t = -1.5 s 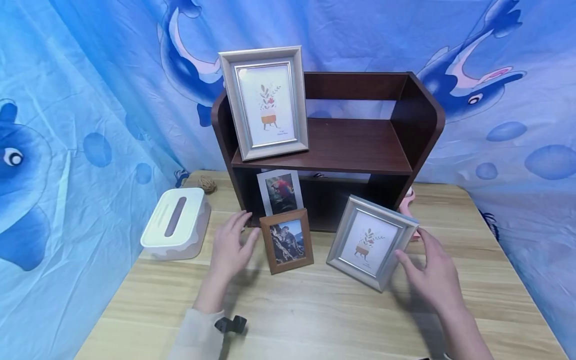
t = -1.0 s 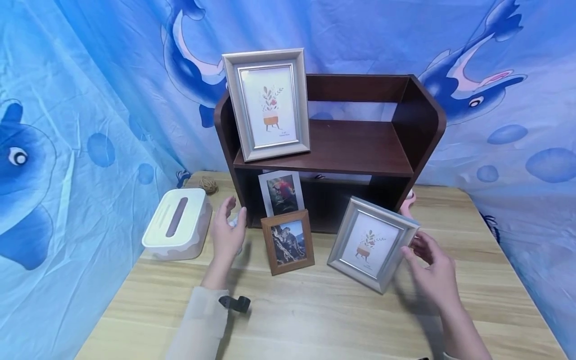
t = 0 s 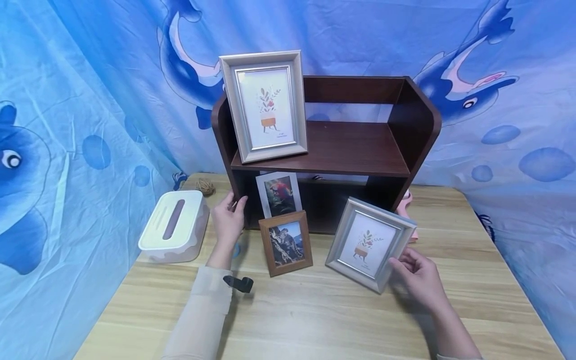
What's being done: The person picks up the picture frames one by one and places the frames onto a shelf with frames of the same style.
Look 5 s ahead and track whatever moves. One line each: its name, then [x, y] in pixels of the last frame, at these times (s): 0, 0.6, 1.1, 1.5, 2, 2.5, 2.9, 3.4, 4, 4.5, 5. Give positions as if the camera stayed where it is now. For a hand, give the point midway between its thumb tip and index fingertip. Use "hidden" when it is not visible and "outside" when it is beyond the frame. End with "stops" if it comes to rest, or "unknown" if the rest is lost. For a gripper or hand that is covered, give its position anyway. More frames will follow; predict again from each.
silver picture frame with plant print: [370, 245] [369, 245] [374, 246] [379, 238] [390, 221] [401, 198] [408, 167] [410, 132] [394, 110] [382, 109] [379, 111]
right hand: [389, 256] [389, 258] [394, 259] [402, 253] [419, 241] [435, 221] [443, 190] [440, 154] [417, 116] [404, 109] [401, 111]

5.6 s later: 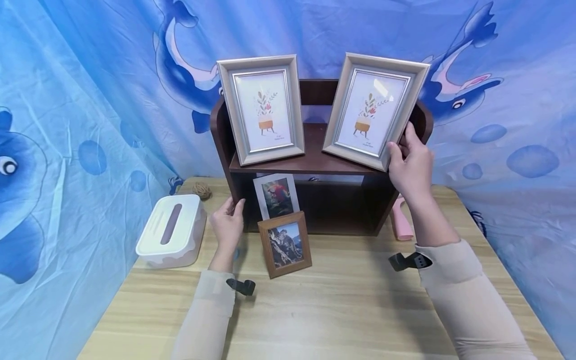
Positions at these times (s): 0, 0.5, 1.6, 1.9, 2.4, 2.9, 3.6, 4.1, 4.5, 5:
left hand: [234, 197] [234, 197] [234, 197] [234, 197] [234, 197] [234, 197] [235, 197] [235, 197] [232, 203] [237, 219]
right hand: [392, 130] [392, 134] [390, 146] [396, 154] [408, 168] [415, 181] [398, 194] [385, 199] [382, 201] [382, 203]

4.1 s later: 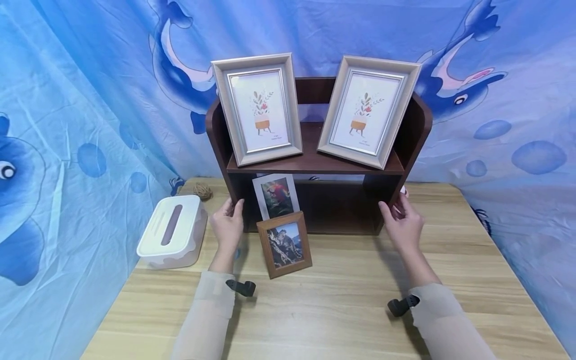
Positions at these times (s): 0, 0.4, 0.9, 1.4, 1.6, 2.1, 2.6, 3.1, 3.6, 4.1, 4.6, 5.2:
small brown wooden picture frame: [284, 244] [284, 244] [284, 244] [284, 244] [284, 244] [285, 244] [287, 245] [299, 240] [308, 230] [318, 219] [329, 212] [340, 205]
left hand: [233, 197] [231, 204] [236, 219] [247, 234] [253, 240] [261, 247] [262, 246] [274, 236] [285, 225] [295, 213] [307, 206] [319, 198]

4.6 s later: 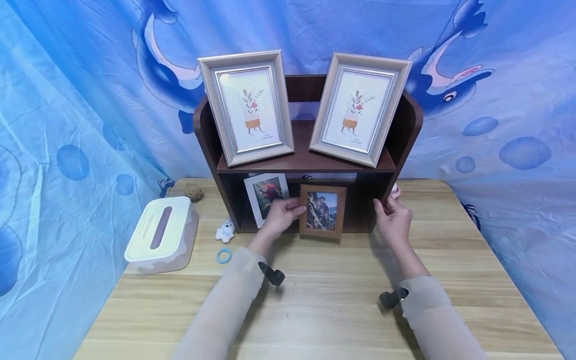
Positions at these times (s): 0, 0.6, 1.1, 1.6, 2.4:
small brown wooden picture frame: [322, 211] [333, 204] [335, 201] stops
left hand: [300, 205] [312, 197] [316, 193] stops

